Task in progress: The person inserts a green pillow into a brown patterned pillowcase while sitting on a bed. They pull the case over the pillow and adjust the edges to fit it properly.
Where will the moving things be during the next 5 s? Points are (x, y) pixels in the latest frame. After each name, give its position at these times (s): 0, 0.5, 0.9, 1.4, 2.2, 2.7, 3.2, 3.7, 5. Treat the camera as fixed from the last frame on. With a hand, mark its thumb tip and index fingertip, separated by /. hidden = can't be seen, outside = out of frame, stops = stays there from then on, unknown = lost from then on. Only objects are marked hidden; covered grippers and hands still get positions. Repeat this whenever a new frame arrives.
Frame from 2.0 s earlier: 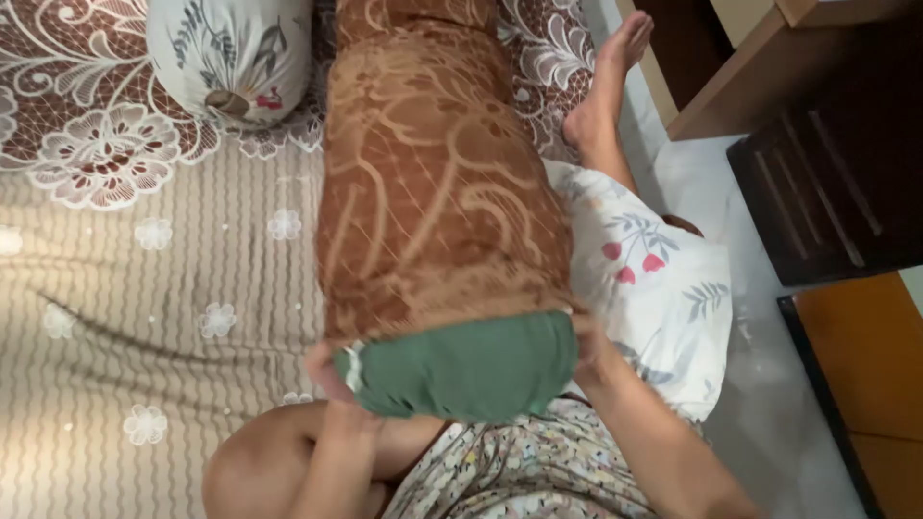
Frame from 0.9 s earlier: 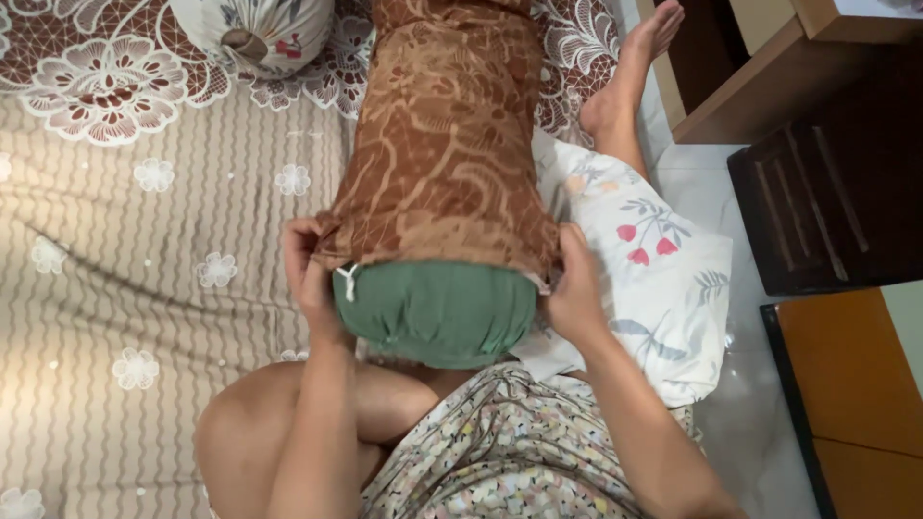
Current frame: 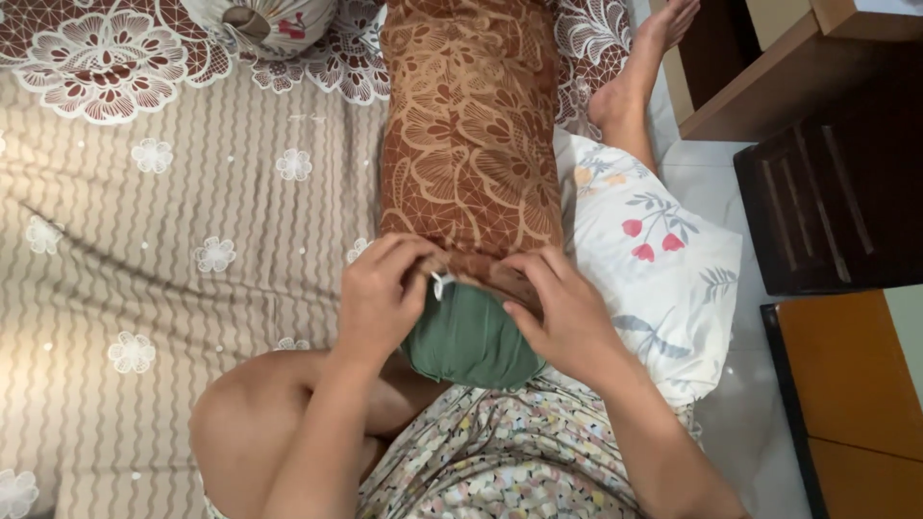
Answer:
green bolster pillow: (469, 339) (454, 334) (443, 331) (469, 346) (452, 321) (444, 281) (373, 319) (430, 297) (420, 301)
brown patterned pillowcase: (470, 141) (466, 127) (465, 106) (470, 93) (463, 100) (459, 46) (430, 75) (457, 48) (451, 45)
left hand: (425, 264)/(438, 259) (416, 243)/(422, 240) (415, 240)/(414, 246) (448, 266)/(456, 239) (415, 239)/(419, 219) (395, 162)/(421, 124) (327, 184)/(331, 169) (429, 221)/(425, 177) (398, 202)/(381, 161)
right hand: (506, 303)/(508, 267) (480, 274)/(495, 250) (446, 241)/(450, 218) (459, 241)/(457, 224) (505, 256)/(495, 227) (456, 182)/(455, 156) (390, 228)/(387, 218) (429, 178)/(423, 186) (456, 226)/(460, 201)

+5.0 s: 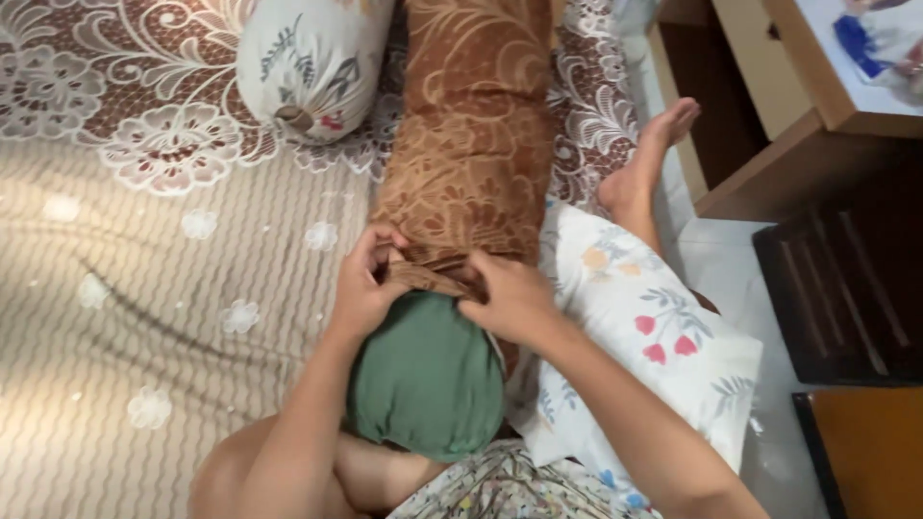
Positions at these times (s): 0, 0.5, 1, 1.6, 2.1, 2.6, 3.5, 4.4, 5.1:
green bolster pillow: (425, 375) (440, 371) (439, 380) (392, 351) (407, 347) (417, 361) (408, 377) (492, 380) (492, 384)
brown patterned pillowcase: (469, 144) (471, 159) (466, 161) (445, 159) (451, 153) (449, 154) (447, 171) (475, 150) (470, 169)
left hand: (412, 277)/(400, 240) (438, 289)/(423, 259) (458, 279)/(453, 257) (358, 234)/(368, 235) (393, 244)/(386, 231) (375, 264)/(377, 250) (393, 280)/(401, 268) (457, 296)/(456, 265) (460, 295)/(442, 312)
right hand: (465, 304)/(470, 280) (482, 288)/(474, 278) (457, 270)/(454, 263) (445, 317)/(458, 278) (478, 277)/(464, 264) (457, 270)/(456, 267) (457, 319)/(460, 307) (463, 274)/(468, 273) (510, 322)/(511, 292)

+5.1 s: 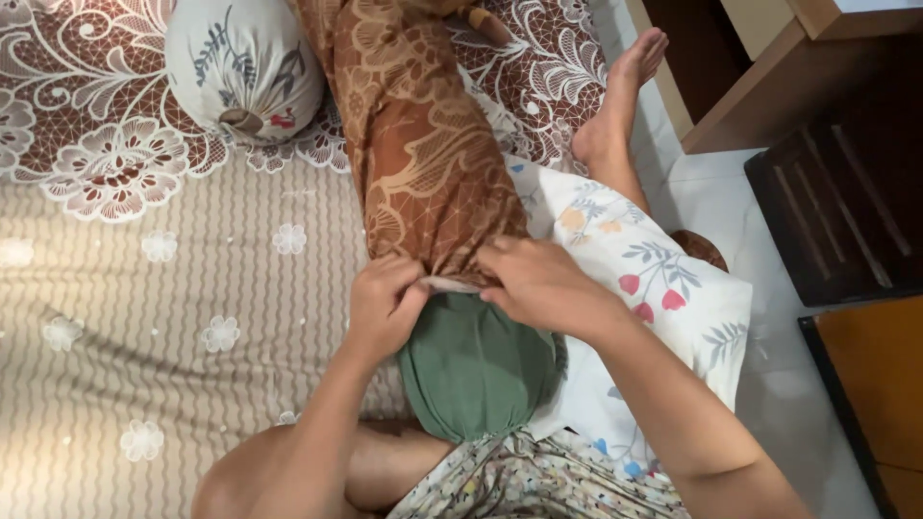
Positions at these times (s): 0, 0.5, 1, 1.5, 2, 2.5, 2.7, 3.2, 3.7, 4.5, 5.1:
green bolster pillow: (476, 363) (478, 371) (452, 373) (415, 369) (438, 389) (426, 387) (419, 379) (480, 390) (438, 370) (457, 379) (435, 369)
brown patterned pillowcase: (418, 144) (411, 147) (398, 159) (374, 153) (376, 152) (367, 161) (361, 156) (395, 159) (377, 167) (369, 159) (354, 161)
left hand: (429, 279)/(414, 299) (468, 302)/(447, 280) (434, 290)/(422, 304) (371, 274)/(365, 298) (459, 303)/(447, 287) (445, 277)/(424, 304) (402, 260)/(398, 291) (432, 266)/(434, 286) (339, 254)/(356, 273) (452, 282)/(442, 278) (360, 290)/(364, 292)
right hand: (487, 297)/(485, 267) (473, 269)/(467, 277) (493, 323)/(496, 288) (456, 271)/(454, 278) (457, 279)/(444, 280) (485, 318)/(487, 297) (467, 292)/(458, 281) (431, 313)/(417, 305) (471, 300)/(468, 279) (452, 258)/(443, 264) (457, 267)/(447, 253)

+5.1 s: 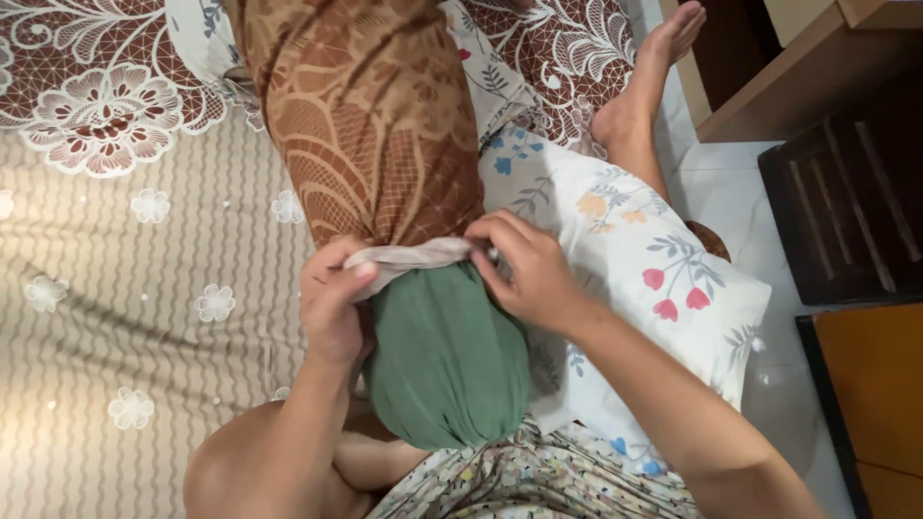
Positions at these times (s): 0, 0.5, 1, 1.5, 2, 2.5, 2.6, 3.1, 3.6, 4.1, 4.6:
green bolster pillow: (444, 358) (476, 345) (498, 343) (471, 341) (490, 339) (470, 333) (467, 333) (453, 326) (423, 368) (414, 448) (484, 380)
brown patterned pillowcase: (368, 130) (372, 120) (365, 85) (349, 83) (343, 80) (336, 84) (330, 82) (277, 80) (239, 101) (360, 161) (442, 107)
left hand: (369, 271)/(372, 273) (396, 252)/(387, 265) (460, 272)/(442, 242) (404, 237)/(402, 223) (443, 268)/(421, 216) (376, 227)/(381, 207) (371, 224)/(375, 208) (357, 232)/(358, 240) (347, 233)/(286, 182) (374, 233)/(342, 176) (430, 249)/(426, 212)
right hand: (472, 252)/(462, 236) (459, 221)/(462, 234) (469, 213)/(470, 224) (446, 244)/(446, 220) (464, 187)/(455, 200) (444, 246)/(437, 196) (455, 241)/(439, 193) (480, 214)/(466, 193) (442, 254)/(432, 261) (500, 399)/(496, 396) (462, 261)/(451, 243)

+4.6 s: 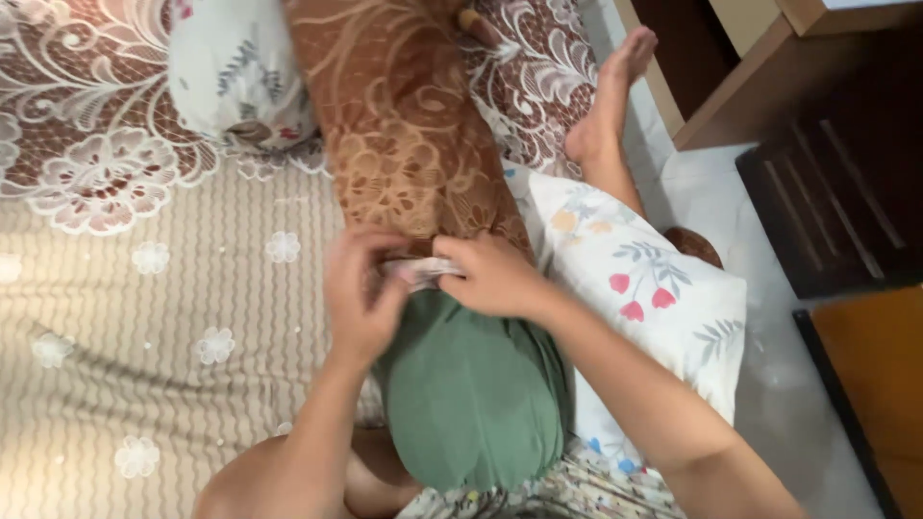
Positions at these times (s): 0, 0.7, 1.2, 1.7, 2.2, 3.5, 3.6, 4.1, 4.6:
green bolster pillow: (473, 389) (460, 375) (431, 377) (462, 378) (472, 370) (474, 453) (475, 417) (474, 410) (463, 402)
brown patterned pillowcase: (411, 137) (393, 128) (384, 132) (389, 123) (396, 128) (429, 172) (435, 157) (423, 134) (412, 135)
left hand: (410, 269)/(403, 234) (404, 238)/(402, 240) (350, 237)/(356, 244) (377, 245)/(369, 213) (418, 241)/(421, 232) (391, 280)/(399, 273) (392, 271)/(402, 261) (416, 273)/(417, 254) (403, 254)/(397, 266)
right hand: (444, 277)/(432, 262) (482, 288)/(491, 256) (469, 258)/(463, 248) (441, 224)/(465, 244) (444, 255)/(443, 229) (437, 348)/(417, 333) (442, 306)/(425, 287) (429, 274)/(429, 256) (472, 260)/(475, 259)

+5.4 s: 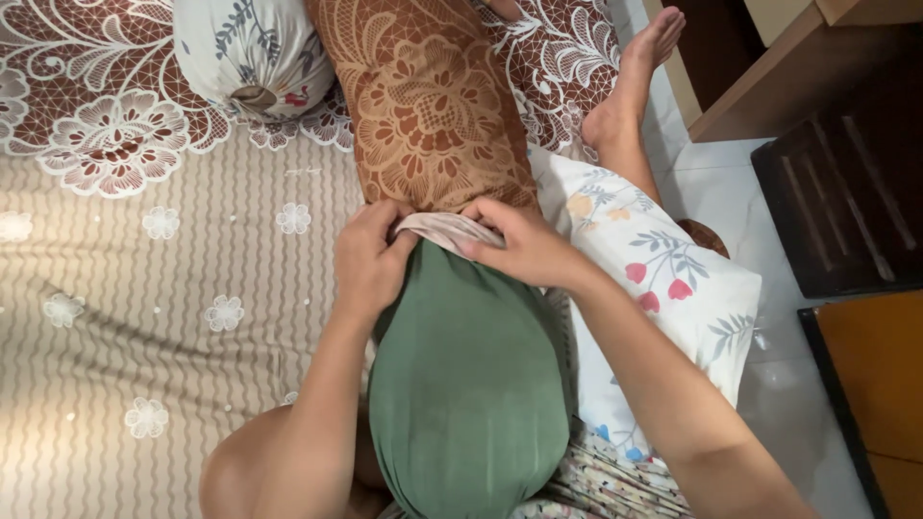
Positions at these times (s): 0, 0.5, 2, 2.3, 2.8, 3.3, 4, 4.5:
green bolster pillow: (467, 378) (456, 375) (449, 378) (446, 374) (482, 379) (489, 377) (475, 377) (467, 373)
brown patterned pillowcase: (430, 112) (416, 115) (413, 120) (405, 109) (440, 123) (443, 117) (435, 121) (422, 114)
left hand: (419, 231)/(416, 222) (376, 216)/(380, 216) (376, 197)/(375, 229) (331, 204)/(338, 220) (387, 221)/(387, 224) (455, 233)/(444, 219) (420, 221)/(418, 222) (461, 224)/(456, 192)
right hand: (462, 254)/(460, 226) (503, 245)/(496, 233) (518, 264)/(497, 243) (505, 232)/(489, 220) (483, 230)/(474, 212) (489, 240)/(475, 193) (499, 225)/(497, 211) (479, 192)/(466, 196)

